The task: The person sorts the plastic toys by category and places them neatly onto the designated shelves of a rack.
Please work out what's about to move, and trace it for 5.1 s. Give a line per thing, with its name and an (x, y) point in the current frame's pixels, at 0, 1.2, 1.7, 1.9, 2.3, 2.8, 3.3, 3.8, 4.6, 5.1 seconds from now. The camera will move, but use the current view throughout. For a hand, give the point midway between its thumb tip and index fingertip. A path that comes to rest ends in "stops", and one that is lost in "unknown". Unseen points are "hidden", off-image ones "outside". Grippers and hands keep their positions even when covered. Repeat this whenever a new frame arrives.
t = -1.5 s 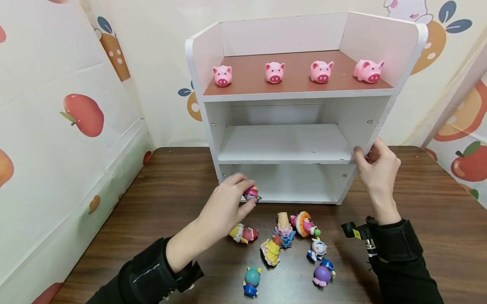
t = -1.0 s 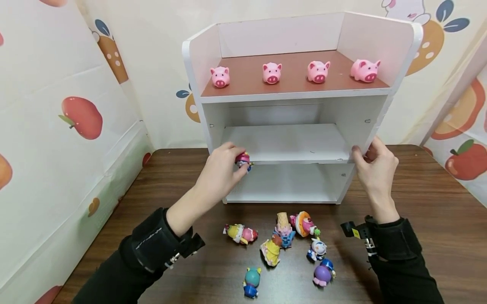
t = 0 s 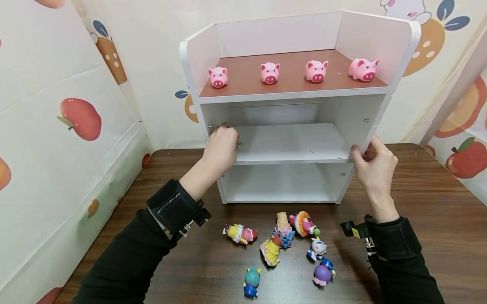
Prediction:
blue figurine with teal hat: (252, 282) (252, 282) (252, 282) (252, 282) (252, 282) (252, 282) (251, 281) (249, 271) (246, 257) (241, 260)
left hand: (233, 143) (235, 144) (258, 164) (261, 188) (264, 230) (259, 266) (259, 290) (257, 277) (248, 262) (243, 265)

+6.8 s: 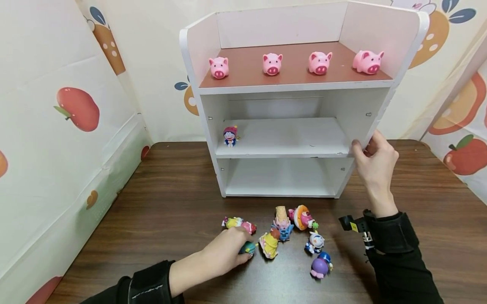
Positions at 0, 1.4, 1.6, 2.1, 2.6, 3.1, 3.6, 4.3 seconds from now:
blue figurine with teal hat: (248, 248) (251, 249) (252, 248) (255, 245) (262, 223) (266, 187) (271, 152) (274, 133)
left hand: (250, 256) (253, 252) (252, 254) (252, 249) (263, 223) (271, 185) (275, 148) (276, 132)

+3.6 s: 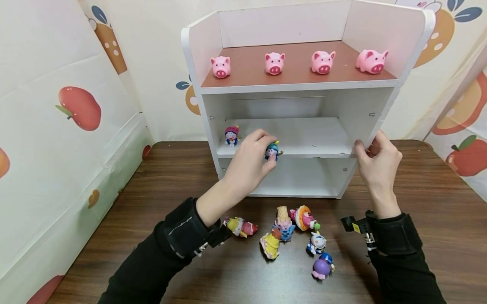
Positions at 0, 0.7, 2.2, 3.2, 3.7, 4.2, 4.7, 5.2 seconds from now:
blue figurine with teal hat: (272, 152) (276, 133) (271, 135) stops
left hand: (277, 148) (278, 132) (257, 124) (209, 130) (213, 133) stops
right hand: (364, 134) (364, 134) (364, 133) (365, 134) (364, 134) (369, 129) (395, 124) (359, 145)

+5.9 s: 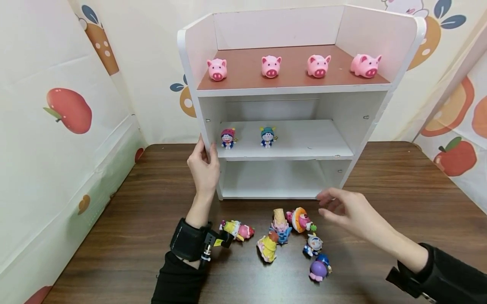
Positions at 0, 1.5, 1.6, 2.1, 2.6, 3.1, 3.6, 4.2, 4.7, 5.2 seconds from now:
blue figurine with white hat: (313, 246) (312, 244) (313, 244) (322, 239) (325, 216) (321, 186) (312, 155) (306, 139) (303, 137) (302, 137)
right hand: (319, 208) (316, 247) (316, 247) (323, 240) (326, 215) (317, 186) (313, 155) (308, 136) stops

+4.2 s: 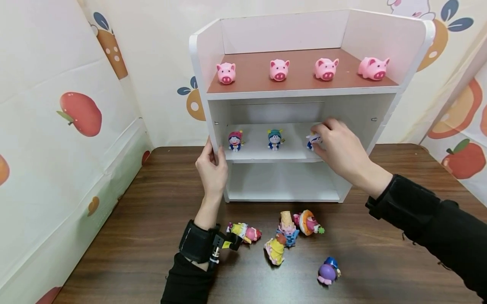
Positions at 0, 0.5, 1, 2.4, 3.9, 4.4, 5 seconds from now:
blue figurine with purple hat: (329, 271) (329, 271) (329, 271) (329, 271) hidden (320, 272) (326, 258)
right hand: (315, 138) (313, 136) (312, 136) (314, 225) (320, 279) (315, 278) (326, 261)

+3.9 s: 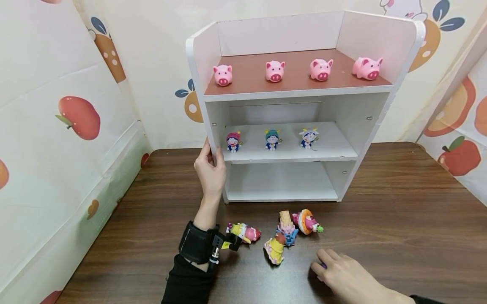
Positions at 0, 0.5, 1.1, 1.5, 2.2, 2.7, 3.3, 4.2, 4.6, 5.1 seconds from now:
blue figurine with purple hat: hidden (319, 271) (325, 256) (326, 256) (322, 258) (326, 245) (342, 186) (339, 139) stops
right hand: (319, 277) (314, 276) (325, 259) (324, 259) (326, 259) (327, 245) (342, 189) (342, 136) stops

